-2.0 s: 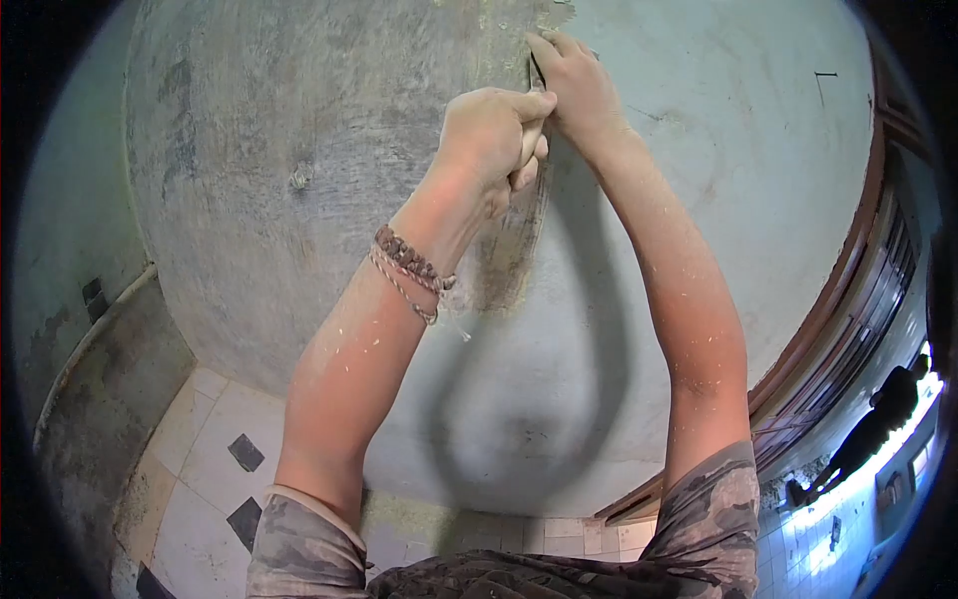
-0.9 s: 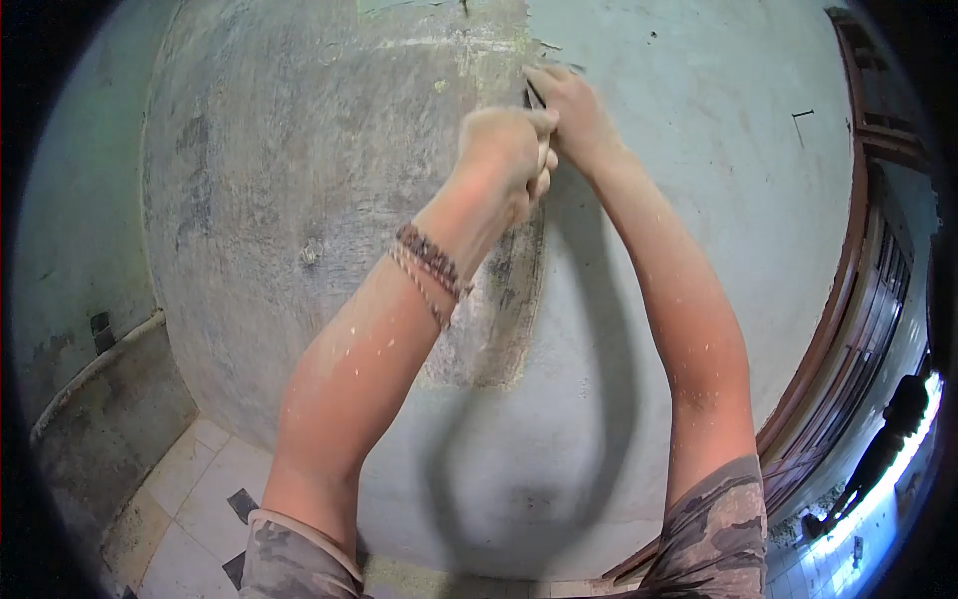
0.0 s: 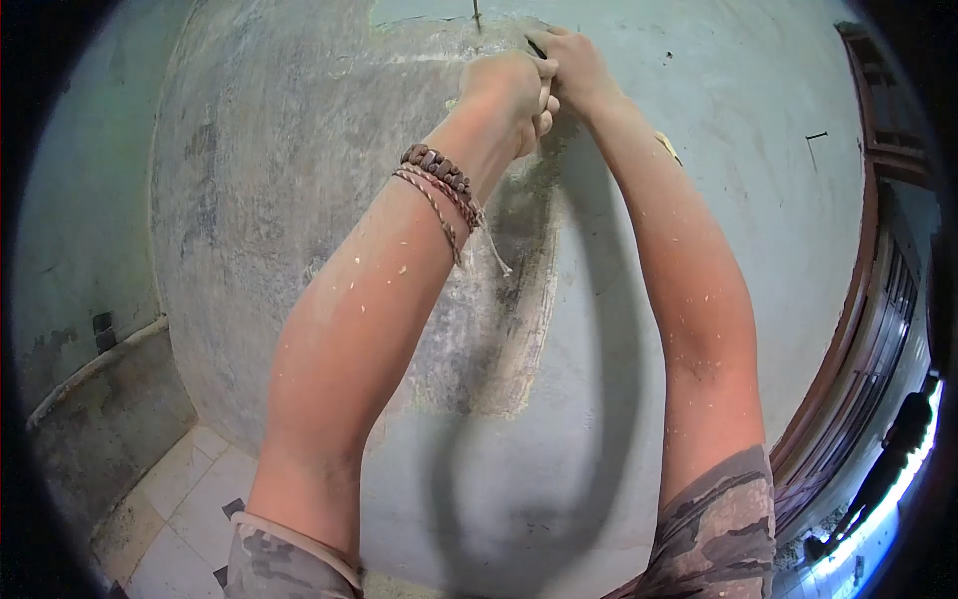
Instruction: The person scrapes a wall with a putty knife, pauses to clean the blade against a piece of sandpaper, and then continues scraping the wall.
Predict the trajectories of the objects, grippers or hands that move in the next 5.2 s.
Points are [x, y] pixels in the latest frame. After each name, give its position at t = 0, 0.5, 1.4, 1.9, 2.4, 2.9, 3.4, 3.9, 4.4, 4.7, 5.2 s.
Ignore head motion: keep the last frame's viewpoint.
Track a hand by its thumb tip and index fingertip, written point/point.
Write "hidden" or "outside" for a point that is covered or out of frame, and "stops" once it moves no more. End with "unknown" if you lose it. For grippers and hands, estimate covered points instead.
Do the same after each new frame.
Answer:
putty knife with wooden handle: [539, 57] [548, 82] [545, 69] [524, 76] [526, 212] [541, 180] [523, 134] [504, 390] [534, 329] [550, 240] [544, 281]
left hand: [544, 66]/[550, 82] [556, 79]/[559, 97] [560, 76]/[566, 91] [555, 81]/[556, 93] [541, 223]/[541, 248] [542, 187]/[544, 210] [527, 143]/[528, 169] [503, 405]/[499, 397] [537, 341]/[534, 347] [555, 248]/[550, 260] [548, 289]/[544, 301]
right hand: [536, 66]/[535, 50] [538, 81]/[537, 61] [537, 74]/[533, 49] [532, 90]/[519, 60] [520, 199]/[518, 152] [540, 161]/[536, 121] [521, 120]/[512, 86] [512, 358]/[514, 320] [540, 290]/[541, 248] [552, 213]/[551, 171] [551, 244]/[553, 204]

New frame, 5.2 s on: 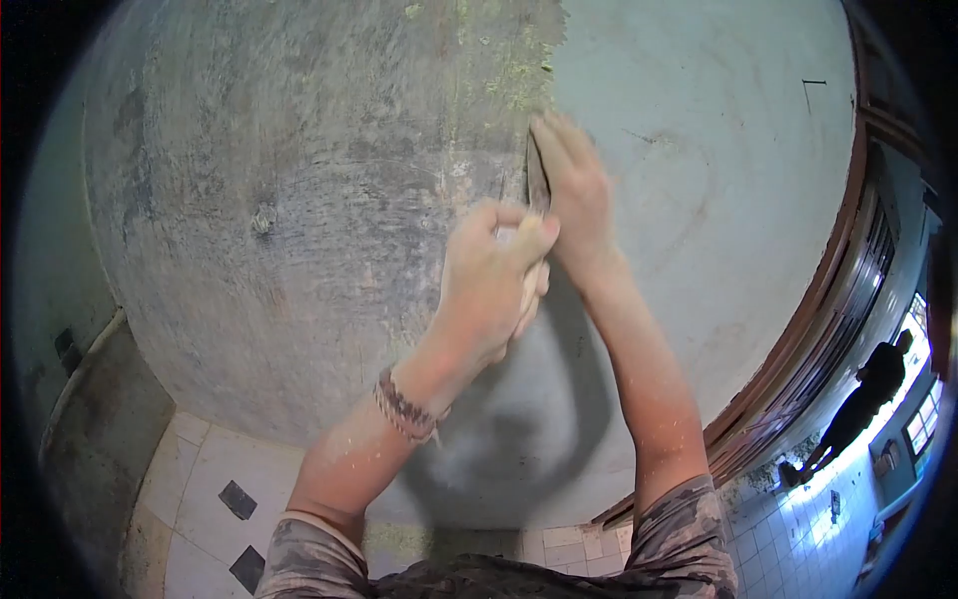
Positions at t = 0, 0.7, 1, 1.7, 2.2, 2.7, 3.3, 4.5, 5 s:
putty knife with wooden handle: [537, 204] [550, 154] [561, 105] [556, 138] [552, 112] [556, 165] [524, 394] [527, 406] [502, 415]
left hand: [549, 214]/[540, 228] [569, 165]/[558, 182] [579, 111]/[567, 134] [581, 144]/[571, 177] [567, 118]/[565, 152] [575, 174]/[563, 195] [529, 416]/[521, 415] [502, 456]/[497, 442] [506, 390]/[513, 397]
right hand: [540, 161]/[542, 116] [546, 122]/[545, 77] [556, 87]/[551, 44] [559, 116]/[554, 73] [550, 84]/[543, 50] [557, 133]/[552, 91] [526, 368]/[521, 343] [531, 421]/[502, 422] [510, 427]/[484, 431]

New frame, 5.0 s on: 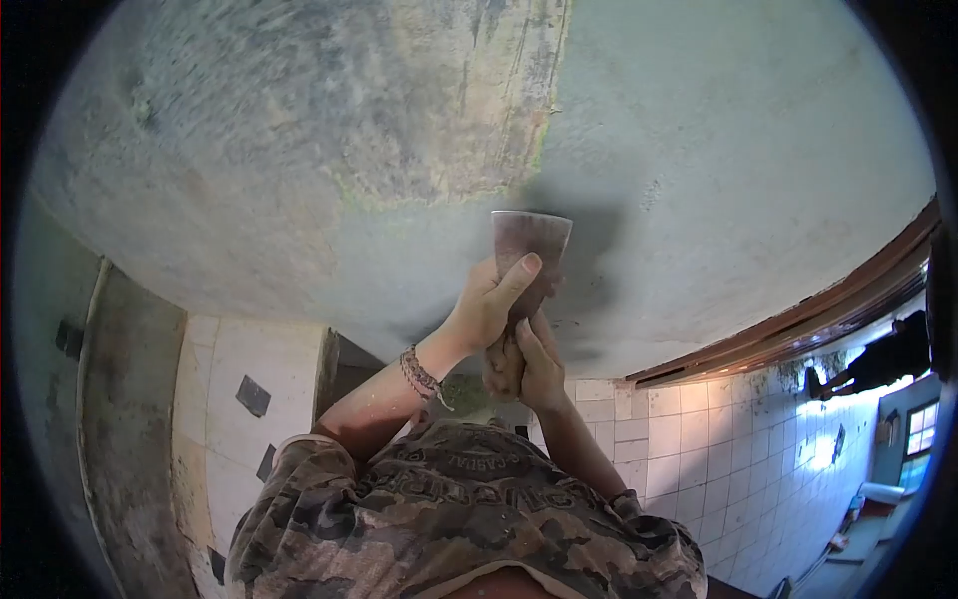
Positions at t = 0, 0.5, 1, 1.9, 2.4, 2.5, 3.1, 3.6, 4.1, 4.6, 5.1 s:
putty knife with wooden handle: [524, 292] [514, 288] [501, 287] [512, 304] [541, 284] [543, 285] [566, 260] [551, 281] [578, 237] [548, 278] [561, 250]
left hand: [530, 256]/[542, 261] [527, 259]/[541, 278] [512, 264]/[511, 285] [511, 295]/[506, 292] [577, 316]/[604, 282] [569, 309]/[591, 273] [610, 283]/[596, 253] [570, 308]/[581, 278] [616, 257]/[609, 237] [580, 288]/[576, 275] [600, 269]/[590, 254]
right hand: [535, 312]/[498, 313] [511, 318]/[479, 307] [487, 320]/[459, 302] [510, 332]/[489, 318] [542, 344]/[517, 335] [544, 333]/[518, 322] [569, 304]/[538, 294] [556, 317]/[536, 325] [574, 288]/[540, 273] [549, 309]/[524, 325] [556, 297]/[525, 289]

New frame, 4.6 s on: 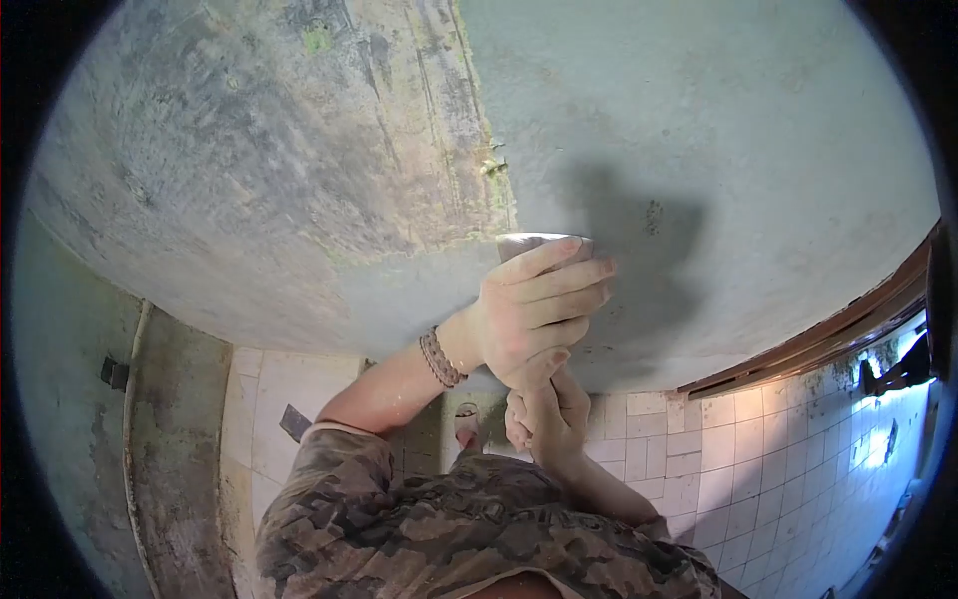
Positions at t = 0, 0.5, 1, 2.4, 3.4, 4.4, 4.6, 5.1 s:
putty knife with wooden handle: [539, 326] [538, 302] [537, 324] [562, 320] [563, 296] [567, 287] [555, 278] [549, 271]
left hand: [566, 341]/[571, 320] [575, 328]/[574, 303] [567, 348]/[577, 321] [589, 341]/[596, 320] [602, 327]/[596, 310] [590, 311]/[604, 291] [591, 311]/[601, 280] [585, 290]/[599, 271]
right hand: [543, 359]/[520, 374] [539, 353]/[507, 344] [539, 367]/[514, 343] [577, 368]/[546, 346] [576, 361]/[544, 322] [577, 343]/[535, 323] [573, 347]/[534, 306] [572, 339]/[532, 286]

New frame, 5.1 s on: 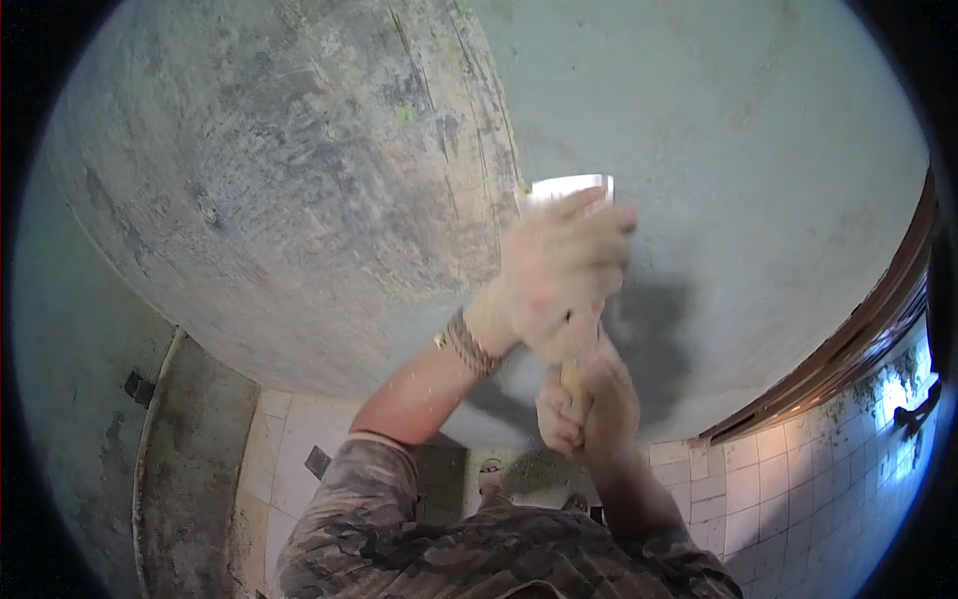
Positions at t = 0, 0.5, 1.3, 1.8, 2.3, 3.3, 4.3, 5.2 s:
putty knife with wooden handle: [570, 292] [574, 303] [575, 294] [579, 201] [583, 201] [569, 99] [550, 146] [564, 47]
left hand: [597, 299]/[607, 285] [591, 311]/[603, 295] [593, 283]/[598, 277] [604, 179]/[617, 170] [609, 202]/[619, 179] [582, 41]/[606, 25] [570, 101]/[596, 82] outside
right hand: [591, 345]/[558, 310] [591, 353]/[570, 315] [587, 341]/[572, 291] [607, 244]/[566, 201] [615, 257]/[569, 220] [609, 117]/[553, 79] [590, 161]/[523, 175] [604, 22]/[552, 56]

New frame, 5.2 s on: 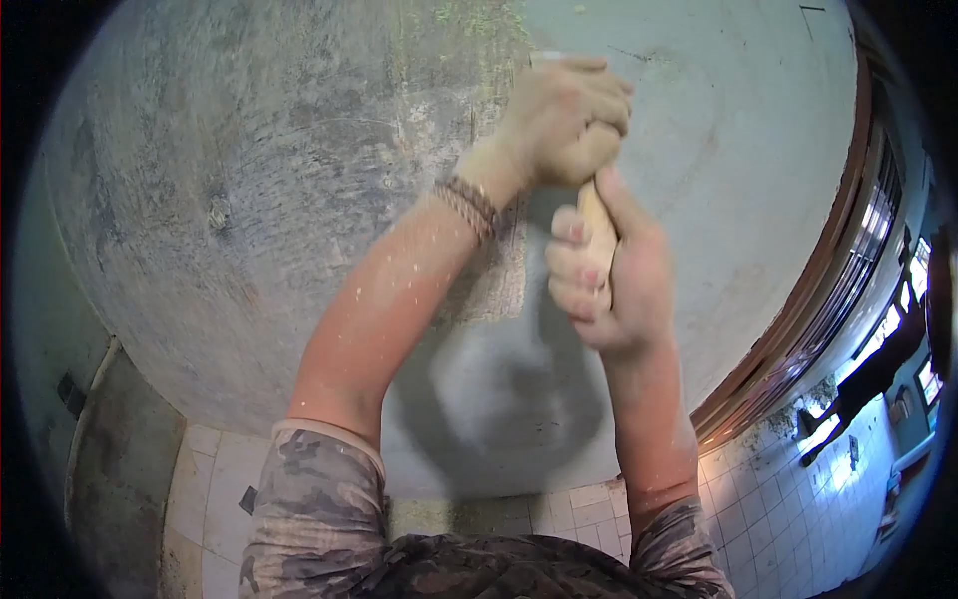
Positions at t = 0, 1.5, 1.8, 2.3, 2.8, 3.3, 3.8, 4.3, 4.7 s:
putty knife with wooden handle: [588, 180] [604, 119] [605, 35] [581, 152] [606, 85] [609, 110] [585, 124] [543, 391] [546, 447]
left hand: [596, 139]/[609, 132] [602, 72]/[605, 78] outside/[603, 7] [596, 104]/[601, 106] [606, 47]/[602, 57] [610, 56]/[607, 66] [589, 58]/[593, 63] [557, 373]/[556, 365] [526, 264]/[549, 207]
right hand: [616, 176]/[588, 188] [610, 105]/[589, 121] [605, 8]/[585, 29] [593, 138]/[577, 159] [601, 57]/[592, 84] [607, 86]/[590, 120] [589, 100]/[566, 124] [560, 397]/[541, 416] [548, 470]/[538, 459]

